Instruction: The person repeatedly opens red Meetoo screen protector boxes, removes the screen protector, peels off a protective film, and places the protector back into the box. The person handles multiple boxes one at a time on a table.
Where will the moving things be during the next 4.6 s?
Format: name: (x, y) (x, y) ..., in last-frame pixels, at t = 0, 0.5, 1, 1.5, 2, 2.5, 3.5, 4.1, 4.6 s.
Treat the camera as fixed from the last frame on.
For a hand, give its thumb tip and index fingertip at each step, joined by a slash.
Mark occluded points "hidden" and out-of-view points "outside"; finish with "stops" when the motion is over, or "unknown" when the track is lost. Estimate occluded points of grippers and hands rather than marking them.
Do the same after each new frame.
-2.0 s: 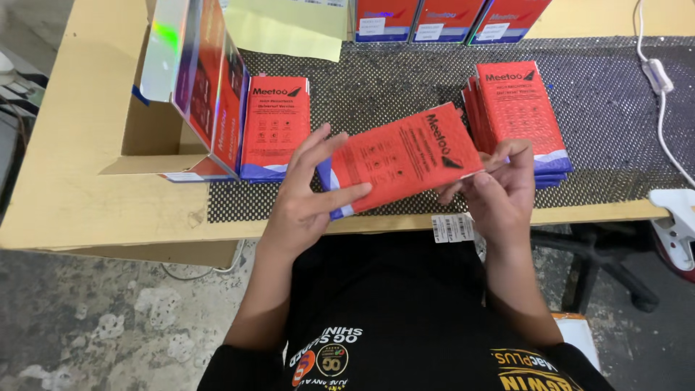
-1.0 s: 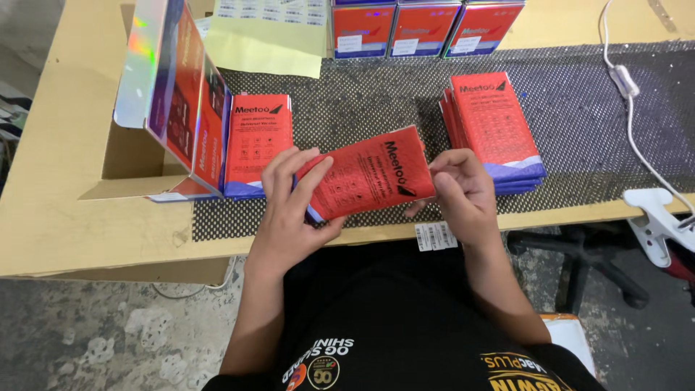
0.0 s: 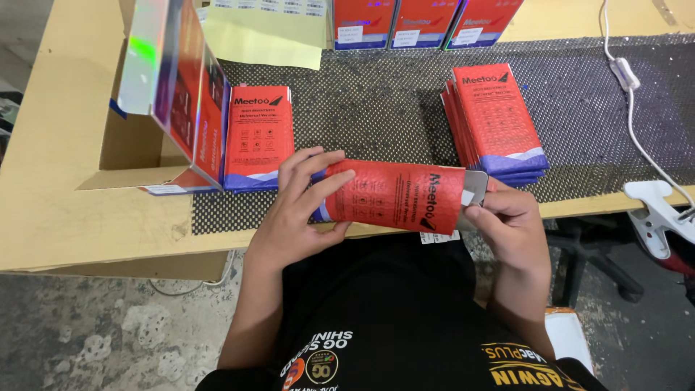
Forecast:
red Meetoo padded sleeve: (386, 197) (363, 199) (356, 201) (335, 170) (370, 159) (321, 163) stops
Meetoo phone screen panel with flex cable: (472, 195) (477, 188) (482, 180) (487, 173) (471, 180) (430, 210) (387, 123) (386, 137) (378, 135)
left hand: (352, 216)/(351, 174) (365, 220)/(349, 167) (362, 218)/(348, 171) (353, 198)/(312, 139) (377, 195)/(371, 146) (383, 221)/(432, 206) (351, 247)/(420, 187) (374, 235)/(403, 141) (373, 185)/(400, 131)
right hand: (469, 207)/(460, 212) (410, 217)/(407, 219) (387, 214)/(400, 214) (512, 179)/(512, 169) (511, 177)/(509, 182) (466, 172)/(452, 185) (396, 234)/(408, 275) (380, 223)/(407, 253) (378, 213)/(404, 244)

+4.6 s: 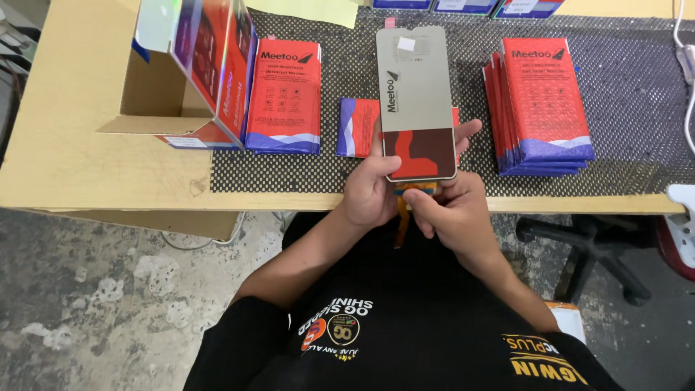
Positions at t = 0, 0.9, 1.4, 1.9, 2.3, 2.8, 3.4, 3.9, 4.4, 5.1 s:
Meetoo phone screen panel with flex cable: (417, 104) (411, 105) (407, 101) (405, 99) (404, 101) (399, 99) (399, 103) (397, 102) (368, 93) (371, 91)
left hand: (406, 158)/(442, 102) (402, 165)/(436, 106) (409, 168)/(448, 108) (411, 173)/(445, 108) (409, 174)/(397, 102) (402, 166)/(387, 104) (409, 177)/(390, 95) (410, 181)/(387, 107) (411, 160)/(364, 92) (409, 154)/(365, 95)
right hand: (405, 189)/(429, 225) (403, 193)/(428, 230) (401, 201)/(415, 219) (398, 200)/(424, 227) (399, 204)/(406, 214) (405, 200)/(413, 147) (397, 206)/(409, 154) (396, 210)/(414, 158) (403, 191)/(449, 168) (402, 187)/(422, 201)

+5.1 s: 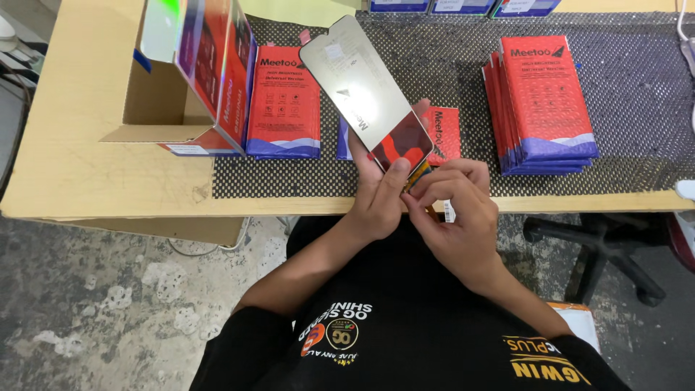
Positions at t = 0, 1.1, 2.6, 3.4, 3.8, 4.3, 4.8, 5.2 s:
Meetoo phone screen panel with flex cable: (366, 98) (353, 97) (403, 99) (404, 102) (408, 102) (409, 100) (395, 98) (388, 92)
left hand: (406, 159)/(360, 101) (359, 182)/(347, 115) (406, 179)/(385, 100) (403, 176)/(398, 99) (403, 177)/(397, 98) (405, 170)/(403, 94) (393, 167)/(388, 96) (389, 165)/(373, 89)
right hand: (400, 192)/(421, 206) (390, 194)/(409, 191) (397, 205)/(401, 194) (404, 199)/(401, 207) (405, 200)/(397, 200) (411, 206)/(404, 210) (407, 225)/(409, 223) (424, 253)/(424, 248)

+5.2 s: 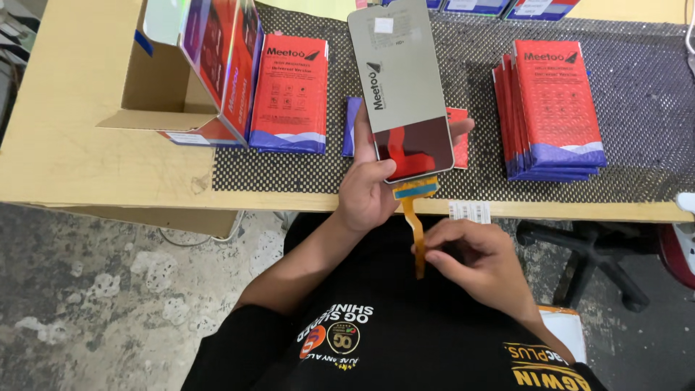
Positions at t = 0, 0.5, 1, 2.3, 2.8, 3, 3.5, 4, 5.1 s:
Meetoo phone screen panel with flex cable: (401, 89) (408, 96) (413, 100) (445, 111) (456, 108) (458, 115) (453, 141) (441, 158) (435, 157)
left hand: (398, 164)/(385, 85) (408, 170)/(389, 94) (413, 176)/(403, 101) (432, 188)/(420, 118) (449, 182)/(453, 117) (413, 185)/(390, 116) (392, 191)/(392, 172) (379, 193)/(387, 168) (371, 174)/(373, 135)
right hand: (428, 255)/(427, 249) (475, 277)/(455, 255) (446, 226)/(446, 206) (461, 157)/(479, 103) (453, 142)/(463, 105) (471, 146)/(475, 110) (559, 126)/(557, 108) (531, 154)/(538, 161) (505, 199)/(508, 199)

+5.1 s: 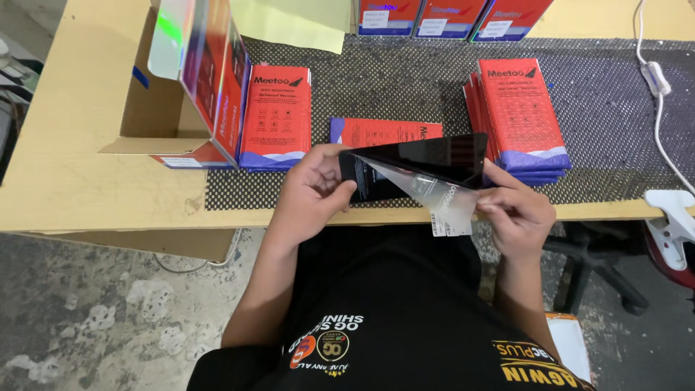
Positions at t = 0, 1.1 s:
left hand: (353, 185)/(352, 149) (344, 178)/(337, 141)

